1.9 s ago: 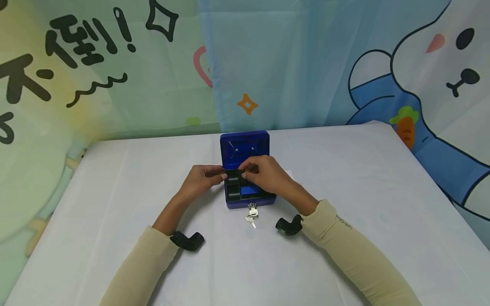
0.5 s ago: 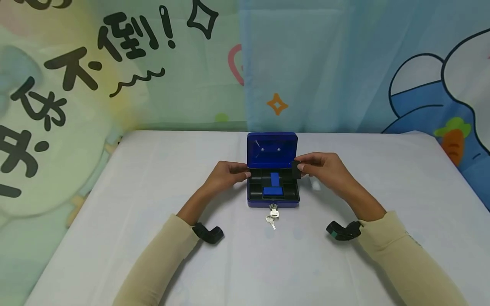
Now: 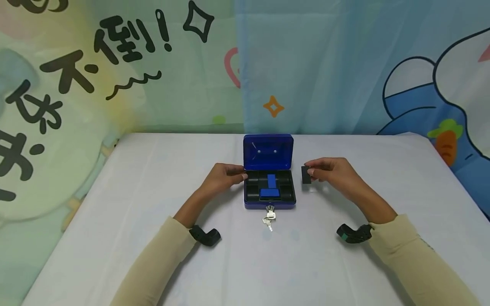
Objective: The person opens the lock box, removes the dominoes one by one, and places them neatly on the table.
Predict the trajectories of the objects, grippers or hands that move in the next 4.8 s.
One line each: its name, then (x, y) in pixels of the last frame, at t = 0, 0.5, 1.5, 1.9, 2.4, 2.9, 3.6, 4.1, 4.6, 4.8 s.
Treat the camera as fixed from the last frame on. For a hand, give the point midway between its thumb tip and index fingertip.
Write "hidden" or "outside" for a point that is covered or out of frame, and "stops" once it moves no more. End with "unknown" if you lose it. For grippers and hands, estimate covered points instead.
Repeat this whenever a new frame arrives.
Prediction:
black domino: (306, 175) (321, 180) (322, 183) (321, 184) stops
right hand: (314, 167) (330, 172) (329, 176) (328, 177) (327, 178) (323, 168) (289, 173) (282, 176) stops

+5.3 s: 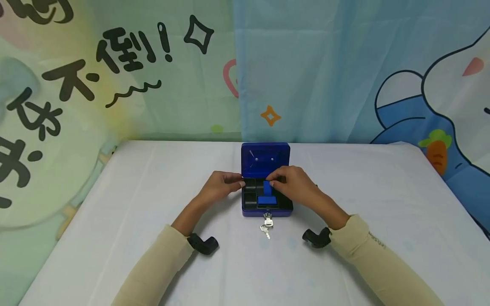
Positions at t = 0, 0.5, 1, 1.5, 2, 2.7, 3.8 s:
blue domino: (267, 188) (266, 187) (270, 183) (276, 183) (291, 182) (330, 188) (323, 192)
right hand: (278, 181) (275, 180) (279, 175) (285, 174) (299, 173) (336, 179) (331, 183)

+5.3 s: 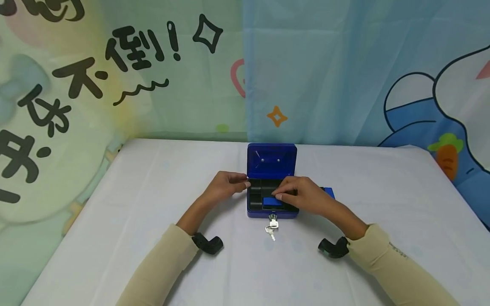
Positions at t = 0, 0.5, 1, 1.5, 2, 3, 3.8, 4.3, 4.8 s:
blue domino: (272, 201) (271, 202) (271, 202) (271, 202) (271, 203) (270, 202) (271, 202) (272, 198) (279, 194)

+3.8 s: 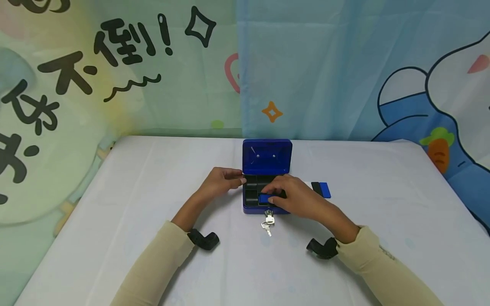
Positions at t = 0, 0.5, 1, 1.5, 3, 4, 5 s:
blue domino: (266, 198) (268, 195) (274, 191) (297, 184) (333, 190) stops
right hand: (275, 195) (275, 191) (282, 183) (305, 175) (341, 182) (323, 174) (281, 200)

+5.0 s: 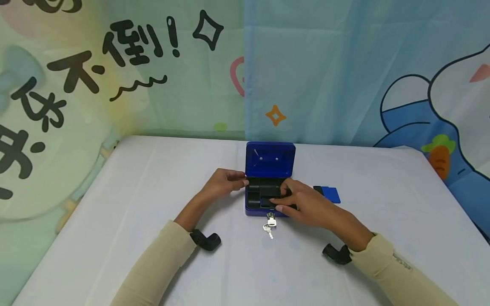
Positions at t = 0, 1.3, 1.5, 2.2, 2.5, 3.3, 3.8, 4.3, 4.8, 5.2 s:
black domino: (269, 202) (266, 202) (266, 202) (267, 202) (266, 202) (267, 198) (278, 192) (316, 189) (343, 192) (347, 196)
right hand: (283, 203) (276, 198) (277, 196) (277, 199) (274, 202) (275, 195) (287, 188) (323, 182) (349, 185) (354, 189)

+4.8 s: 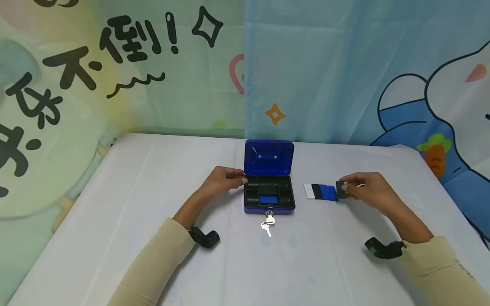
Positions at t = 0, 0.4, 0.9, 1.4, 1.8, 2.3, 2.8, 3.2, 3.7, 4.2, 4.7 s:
right hand: (347, 183) (352, 187) (347, 188) (344, 177) (314, 179) (282, 193) (275, 198) stops

